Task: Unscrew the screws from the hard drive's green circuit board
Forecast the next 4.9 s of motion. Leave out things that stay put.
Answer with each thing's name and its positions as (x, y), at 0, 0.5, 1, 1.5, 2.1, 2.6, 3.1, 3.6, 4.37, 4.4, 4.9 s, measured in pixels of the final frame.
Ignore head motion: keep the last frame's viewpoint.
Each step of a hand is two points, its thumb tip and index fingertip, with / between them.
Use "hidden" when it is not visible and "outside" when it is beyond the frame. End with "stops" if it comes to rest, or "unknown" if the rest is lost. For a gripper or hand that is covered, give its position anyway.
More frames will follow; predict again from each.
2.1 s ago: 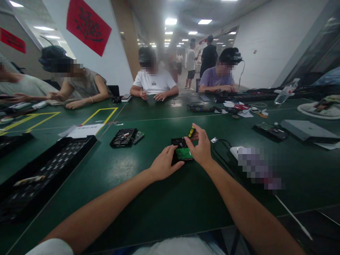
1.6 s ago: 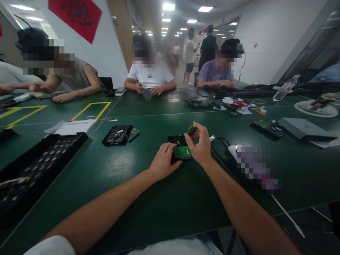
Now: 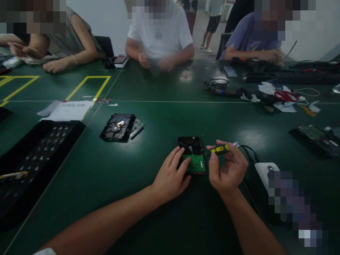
yellow and black screwdriver: (219, 149) (218, 150) (220, 150) (222, 158) (220, 156) (217, 152) (215, 154) (219, 158) (218, 154) (217, 154) (220, 153)
left hand: (188, 175)/(192, 158) (187, 175)/(189, 156) (192, 177)/(186, 151) (175, 147)/(173, 140) (178, 155)/(180, 149) (177, 157)/(184, 154) (176, 157)/(183, 155) (176, 157)/(183, 155) (195, 177)/(193, 160) (197, 180)/(194, 161) (195, 180)/(192, 163)
right hand: (212, 156)/(229, 143) (208, 156)/(228, 146) (212, 157)/(230, 146) (212, 158)/(227, 148) (213, 157)/(224, 148) (214, 157)/(223, 146) (212, 159)/(221, 146) (211, 158)/(222, 146) (212, 158)/(223, 146) (212, 158)/(223, 146) (215, 158)/(226, 147)

